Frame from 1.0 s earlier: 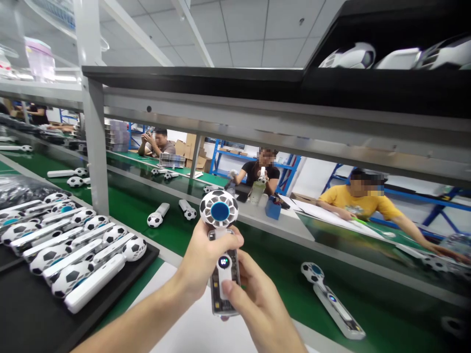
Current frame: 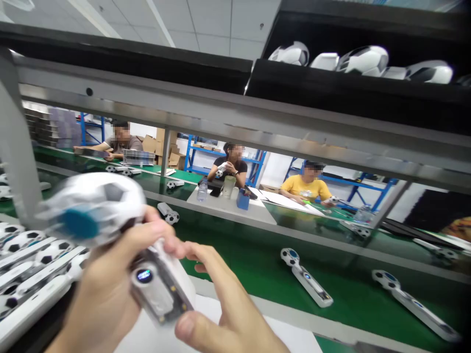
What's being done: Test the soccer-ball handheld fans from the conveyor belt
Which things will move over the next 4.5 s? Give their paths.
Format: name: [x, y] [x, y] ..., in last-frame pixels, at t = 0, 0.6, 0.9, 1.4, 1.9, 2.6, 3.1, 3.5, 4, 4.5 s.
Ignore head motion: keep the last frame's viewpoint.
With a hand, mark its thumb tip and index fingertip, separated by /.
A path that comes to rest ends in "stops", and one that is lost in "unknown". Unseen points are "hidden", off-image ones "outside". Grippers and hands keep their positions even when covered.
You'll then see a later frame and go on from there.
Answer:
soccer-ball handheld fan: [129, 245] [175, 242] [173, 242] [173, 240] hidden [230, 256] [393, 294] stops
soccer-ball handheld fan: [77, 220] [77, 220] [77, 220] [77, 220] [77, 220] [147, 226] [148, 220] [123, 202] [121, 200] [198, 201]
soccer-ball handheld fan: [168, 213] [168, 213] [168, 213] [168, 213] [168, 213] [168, 213] [181, 211] [177, 212] [213, 267] hidden
left hand: [164, 223]/[159, 226] [199, 227]/[192, 235] [195, 226]/[189, 239] [197, 220]/[191, 233] [192, 229]/[191, 232] [171, 220]/[166, 212] [173, 225]/[171, 224] [167, 207]/[164, 209] [172, 210]/[173, 206] [198, 224]/[199, 204]
right hand: [177, 320]/[185, 247] [179, 283]/[174, 255] [181, 280]/[175, 261] [177, 269]/[176, 245] [209, 243]/[206, 248] [247, 252]/[251, 249] [202, 227]/[207, 219] [213, 218]/[216, 215] [226, 257]/[229, 251] [238, 236]/[236, 233]

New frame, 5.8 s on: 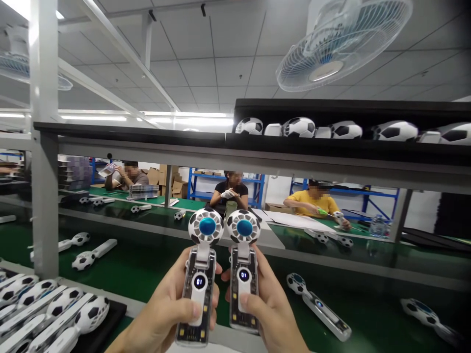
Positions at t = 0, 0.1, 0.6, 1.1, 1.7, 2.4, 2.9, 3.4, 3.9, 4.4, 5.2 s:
soccer-ball handheld fan: [199, 277] [197, 275] [194, 277] [189, 281] [191, 280] [158, 304] [179, 289] [190, 281] [183, 272] [179, 275] [185, 289]
soccer-ball handheld fan: hidden hidden hidden hidden hidden [272, 305] [265, 298] [258, 292] [243, 289] [246, 288] [306, 310]
soccer-ball handheld fan: [94, 254] [94, 254] [94, 254] [94, 254] [94, 254] [94, 254] [94, 254] [94, 254] [94, 254] [94, 254] [152, 273]
left hand: [206, 302]/[213, 267] [205, 299]/[212, 263] [210, 301]/[212, 260] [212, 307]/[213, 266] [210, 295]/[212, 265] [154, 287]/[178, 309] unknown
right hand: [240, 282]/[246, 244] [240, 282]/[244, 243] [242, 287]/[247, 244] [241, 291]/[245, 244] [241, 277]/[236, 250] [299, 294]/[275, 307] unknown

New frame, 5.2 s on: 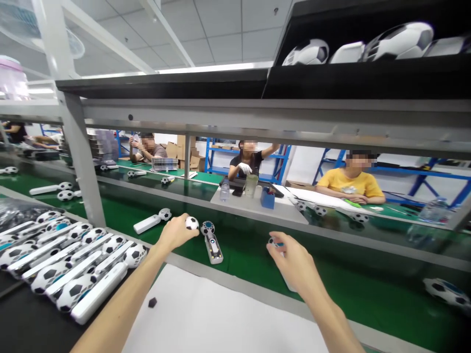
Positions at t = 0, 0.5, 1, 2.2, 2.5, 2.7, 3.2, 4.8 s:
soccer-ball handheld fan: [188, 227] [236, 235] [282, 225] [356, 243] [330, 242] [315, 240] [311, 244] hidden
soccer-ball handheld fan: [152, 221] [152, 221] [166, 225] [183, 231] [187, 229] [199, 219] [218, 211] [216, 210]
left hand: [196, 232]/[192, 224] [198, 203]/[207, 208] [178, 232]/[175, 220] [178, 237]/[173, 232] [187, 229]/[184, 235] [194, 216]/[196, 223] [196, 206]/[213, 217] [226, 240]/[219, 207]
right hand: [270, 243]/[267, 236] [232, 263]/[229, 238] [262, 247]/[256, 237] [269, 265]/[265, 227] [271, 268]/[264, 224] [271, 262]/[267, 223] [279, 265]/[269, 226] unknown

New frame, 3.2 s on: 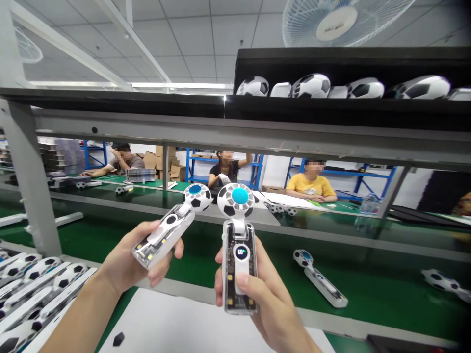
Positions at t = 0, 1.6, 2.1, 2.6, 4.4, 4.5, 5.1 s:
soccer-ball handheld fan: [238, 249] hidden hidden [275, 264] [254, 268] [256, 268] [262, 271]
soccer-ball handheld fan: [171, 227] [174, 231] [175, 227] [184, 230] [114, 275] [148, 268] [193, 264]
left hand: [164, 220]/[182, 231] [189, 253]/[187, 220] [187, 251]/[184, 215] [196, 263]/[193, 221] [164, 260]/[139, 261] [179, 244]/[168, 247] [210, 275]/[208, 267]

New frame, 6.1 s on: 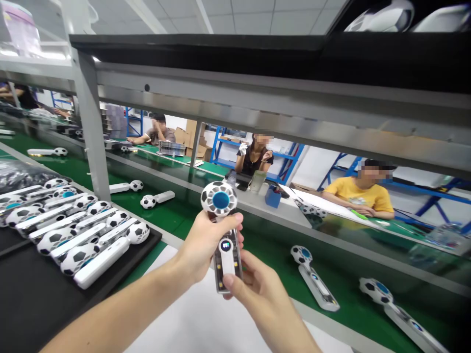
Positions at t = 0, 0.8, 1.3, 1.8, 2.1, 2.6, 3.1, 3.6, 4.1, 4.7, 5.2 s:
soccer-ball handheld fan: [225, 238] [241, 236] [254, 239] [266, 240] [260, 239] [273, 239] [252, 246] [258, 256] [253, 259] [257, 263] [273, 272]
left hand: [246, 216]/[236, 220] [251, 225]/[248, 221] [256, 229]/[265, 226] [263, 236]/[281, 239] [267, 237]/[253, 216] [287, 277]/[269, 228] [259, 242]/[257, 234] [256, 243]/[278, 261] [257, 252]/[272, 259] [264, 259]/[279, 261] [302, 316]/[278, 246]
right hand: [224, 270]/[218, 259] [233, 262]/[234, 242] [239, 273]/[248, 252] unknown

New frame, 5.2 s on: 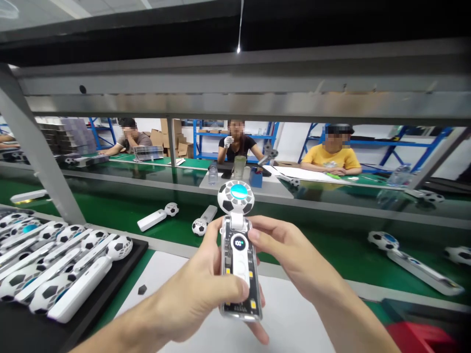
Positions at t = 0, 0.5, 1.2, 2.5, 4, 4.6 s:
soccer-ball handheld fan: [238, 251] [223, 226] [210, 215] [270, 232] hidden [331, 243]
soccer-ball handheld fan: [158, 217] [158, 217] [158, 217] [194, 221] [202, 207] [204, 186]
soccer-ball handheld fan: [204, 220] [204, 220] [204, 220] [204, 220] [269, 199] [265, 185]
left hand: [261, 284]/[244, 224] [232, 230]/[225, 211] [220, 221]/[217, 213] [190, 232]/[193, 218] [194, 210]/[216, 205] [206, 212]/[191, 184]
right hand: [243, 228]/[230, 226] [218, 258]/[212, 214] [209, 265]/[212, 212] [272, 232]/[276, 229] [275, 207]/[258, 201] [266, 219]/[272, 183]

